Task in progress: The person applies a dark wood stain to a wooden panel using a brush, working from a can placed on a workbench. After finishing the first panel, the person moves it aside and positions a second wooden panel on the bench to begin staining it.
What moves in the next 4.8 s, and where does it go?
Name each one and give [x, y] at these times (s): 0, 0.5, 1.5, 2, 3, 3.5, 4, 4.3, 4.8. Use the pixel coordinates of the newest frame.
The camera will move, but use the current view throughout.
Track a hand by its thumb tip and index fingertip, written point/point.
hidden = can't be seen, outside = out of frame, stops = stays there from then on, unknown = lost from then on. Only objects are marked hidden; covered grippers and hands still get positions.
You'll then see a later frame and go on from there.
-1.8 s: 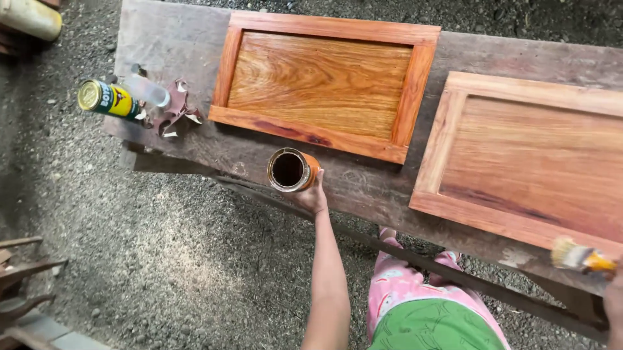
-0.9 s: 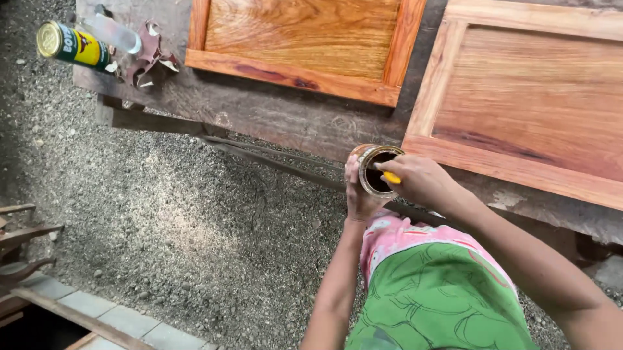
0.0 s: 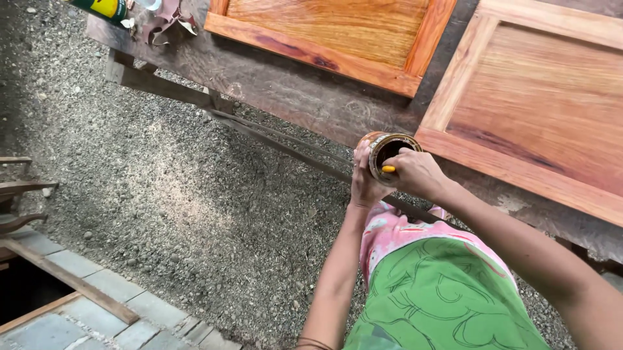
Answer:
open orange can of wood stain: [390, 157] [386, 155] [350, 131] [337, 130] [336, 132] [335, 128] stops
yellow-handled paintbrush: [391, 167] [388, 156] [367, 140] [364, 149] [370, 142] [361, 145] [363, 154] [373, 159] [366, 151]
left hand: [401, 170]/[370, 148] [399, 170]/[367, 146] [364, 147]/[328, 128] [347, 145]/[315, 122] [343, 145]/[317, 127] [343, 143]/[314, 120] [344, 145]/[316, 117] stops
right hand: [389, 180]/[391, 174] [382, 165]/[387, 163] [363, 151]/[362, 148] [357, 152]/[366, 154] [364, 136]/[369, 139] [353, 147]/[360, 143] [363, 168]/[362, 163] [374, 177]/[375, 171] [364, 164]/[363, 161]

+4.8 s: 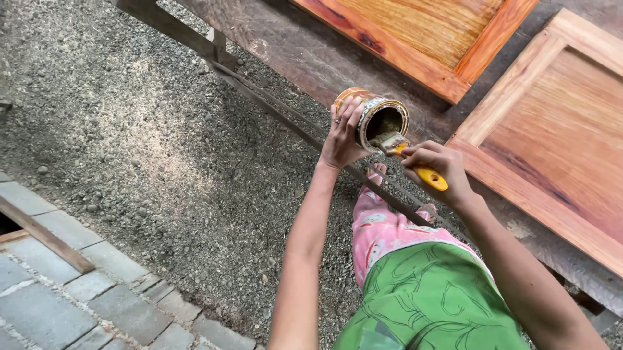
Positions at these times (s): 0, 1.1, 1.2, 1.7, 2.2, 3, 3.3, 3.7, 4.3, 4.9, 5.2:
open orange can of wood stain: [375, 121] [377, 119] [374, 119] [376, 117] [381, 104] [393, 88] stops
yellow-handled paintbrush: [409, 157] [433, 143] [446, 144] [414, 155] [508, 171] [592, 49] [504, 125] [567, 49] [563, 42] [534, 75] [595, 21]
left hand: [380, 141]/[364, 107] [381, 145]/[364, 103] [382, 144]/[358, 102] [382, 142]/[359, 100] [400, 123]/[358, 97] [413, 161]/[412, 156] [426, 161]/[425, 156] [434, 165]/[434, 158] [439, 169]/[442, 158] stops
right hand: [402, 170]/[404, 168] [429, 137]/[436, 138] [438, 140]/[443, 142] [406, 163]/[411, 160] [500, 169]/[503, 164] [581, 54]/[585, 47] [501, 132]/[496, 121] [567, 68]/[561, 49] [559, 47]/[560, 42] [531, 78]/[528, 73] [582, 24]/[588, 21]

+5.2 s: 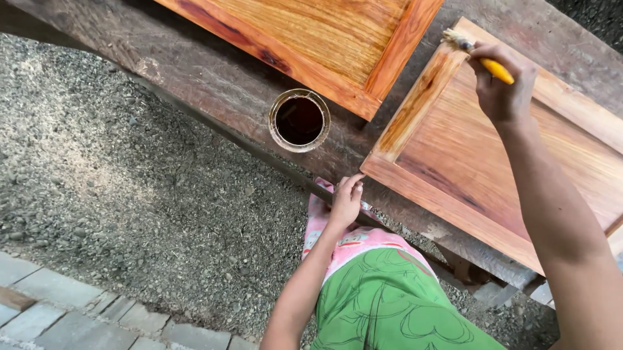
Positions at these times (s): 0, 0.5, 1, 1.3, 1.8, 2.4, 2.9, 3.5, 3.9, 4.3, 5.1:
yellow-handled paintbrush: [478, 55] [450, 77] [449, 72] [452, 68] [455, 79] [467, 81] [472, 82] [418, 146] [430, 141] [419, 146] [405, 179]
right hand: [468, 56]/[472, 57] [450, 82]/[444, 84] [452, 78]/[445, 80] [452, 74]/[448, 76] [456, 88]/[450, 84] [472, 100]/[462, 86] [477, 98]/[466, 86] [416, 157]/[412, 152] [429, 141]/[429, 138] [419, 158]/[413, 154] [407, 184]/[400, 186]

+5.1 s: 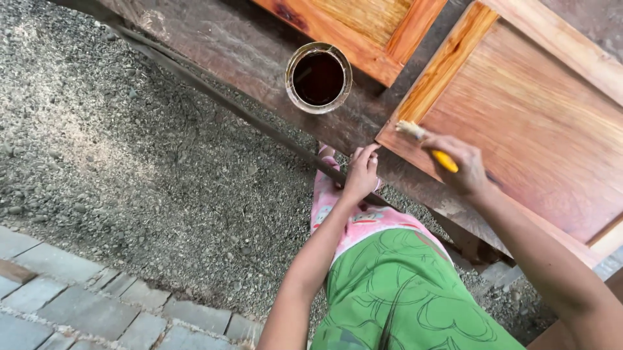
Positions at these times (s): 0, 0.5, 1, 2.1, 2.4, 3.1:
yellow-handled paintbrush: [427, 143] [416, 131] [417, 129] [424, 110] [481, 30] [432, 159]
left hand: [373, 159]/[380, 146] [374, 161]/[380, 147] [374, 160]/[379, 146] [371, 160]/[377, 145] [372, 160]/[377, 146] [367, 149]/[374, 135]
right hand: [429, 149]/[422, 150] [422, 141]/[414, 135] [422, 141]/[413, 130] [424, 121]/[419, 116] [493, 40]/[477, 38] [428, 152]/[431, 155]

